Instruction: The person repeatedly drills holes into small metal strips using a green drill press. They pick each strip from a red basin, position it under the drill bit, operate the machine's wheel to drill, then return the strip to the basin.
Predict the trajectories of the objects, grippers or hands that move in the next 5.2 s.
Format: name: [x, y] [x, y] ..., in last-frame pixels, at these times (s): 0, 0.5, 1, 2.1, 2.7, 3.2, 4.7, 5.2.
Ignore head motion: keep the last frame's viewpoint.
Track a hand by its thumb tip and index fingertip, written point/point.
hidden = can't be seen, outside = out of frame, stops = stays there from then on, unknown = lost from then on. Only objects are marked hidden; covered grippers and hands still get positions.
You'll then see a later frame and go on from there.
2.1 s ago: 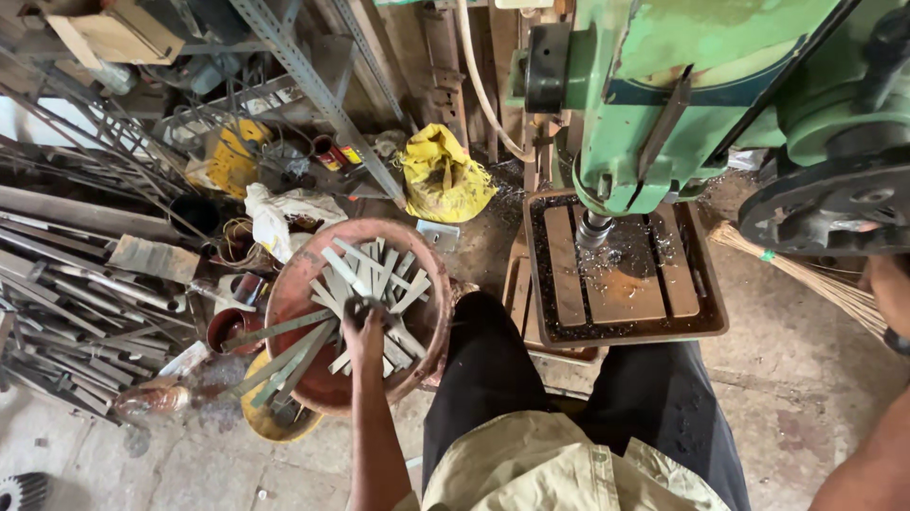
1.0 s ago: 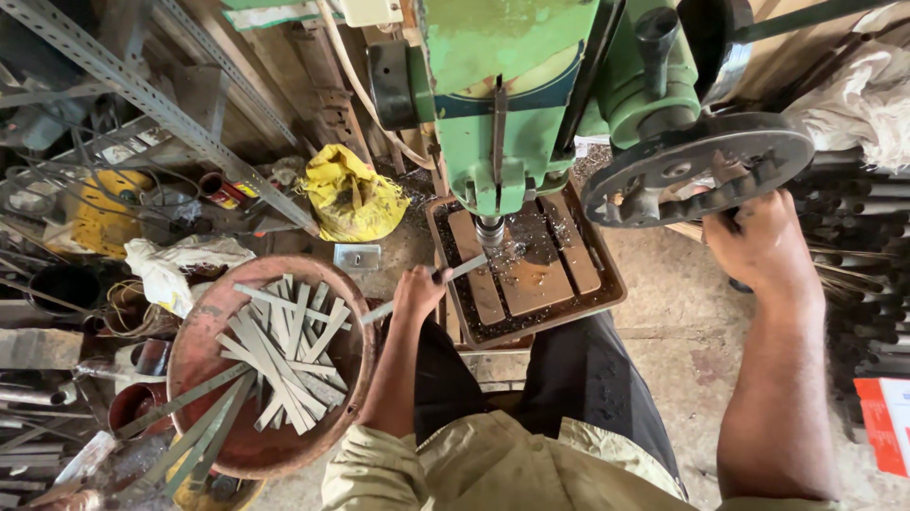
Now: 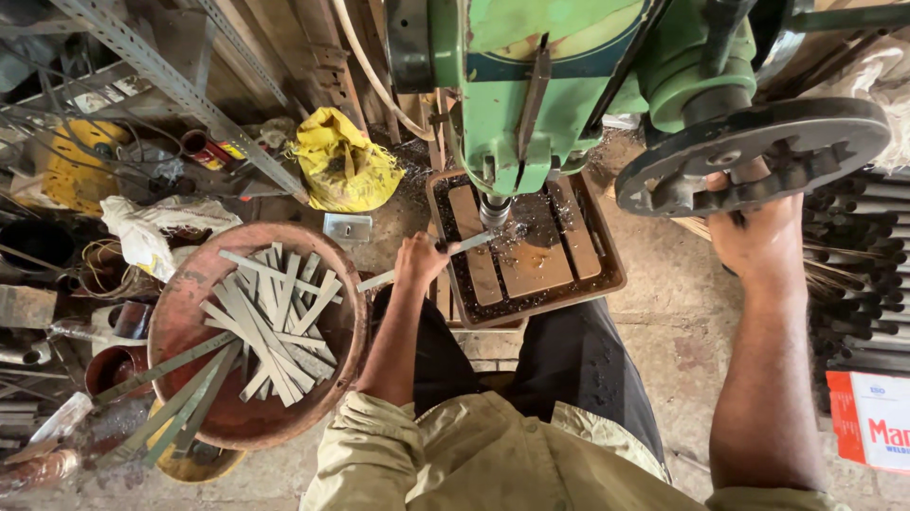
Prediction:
flat metal strip: [425, 260] [427, 258] [426, 259] [425, 260] [425, 261] [422, 258] [420, 250] [333, 230]
black drill press handwheel: [751, 158] [755, 157] [748, 156] [753, 163] [742, 166] [717, 160] [726, 159] [722, 153]
left hand: [458, 245]/[432, 258] [461, 245]/[428, 253] [460, 245]/[429, 255] [459, 245]/[431, 250] [454, 245]/[429, 250] [450, 243]/[427, 250] [451, 241]/[425, 247] [344, 243]/[330, 230]
right hand: [711, 175]/[710, 156] [710, 173]/[706, 164] [722, 184]/[723, 164] [712, 176]/[707, 165] [707, 169]/[706, 162] [700, 157]/[720, 114] [708, 174]/[704, 161] [738, 195]/[739, 151]

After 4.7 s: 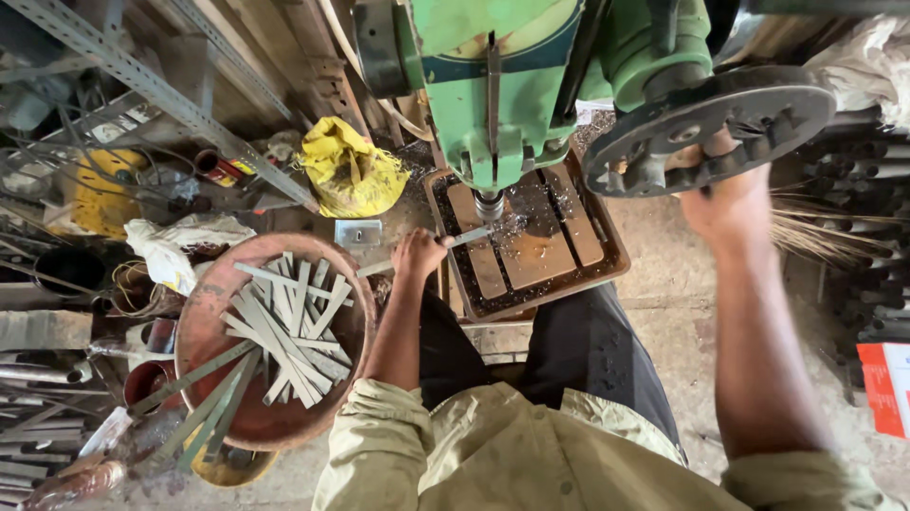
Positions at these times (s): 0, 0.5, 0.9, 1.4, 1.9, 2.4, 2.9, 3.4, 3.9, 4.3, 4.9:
flat metal strip: [422, 250] [335, 236] [399, 249] [424, 250] stops
black drill press handwheel: [707, 132] [700, 126] [697, 124] [706, 123] [719, 125] [724, 129] [726, 132] [741, 124] [733, 134] [711, 140] [672, 149]
left hand: [452, 238]/[428, 246] [347, 248]/[332, 237] [377, 250]/[368, 247] [418, 254]/[393, 255] [424, 254]/[400, 251] [429, 252]/[395, 255] [426, 253]/[400, 252] [428, 253]/[396, 257] [418, 259]/[399, 267] [444, 245]/[430, 249] [446, 242]/[433, 237]
right hand: [690, 149]/[685, 137] [719, 167]/[717, 123] [713, 170]/[714, 123] [708, 169]/[705, 134] [694, 154]/[695, 128] [691, 150]/[691, 129] [707, 167]/[693, 138] [700, 150]/[694, 134] [693, 152]/[691, 137] [691, 145]/[685, 131] [701, 137]/[714, 77]

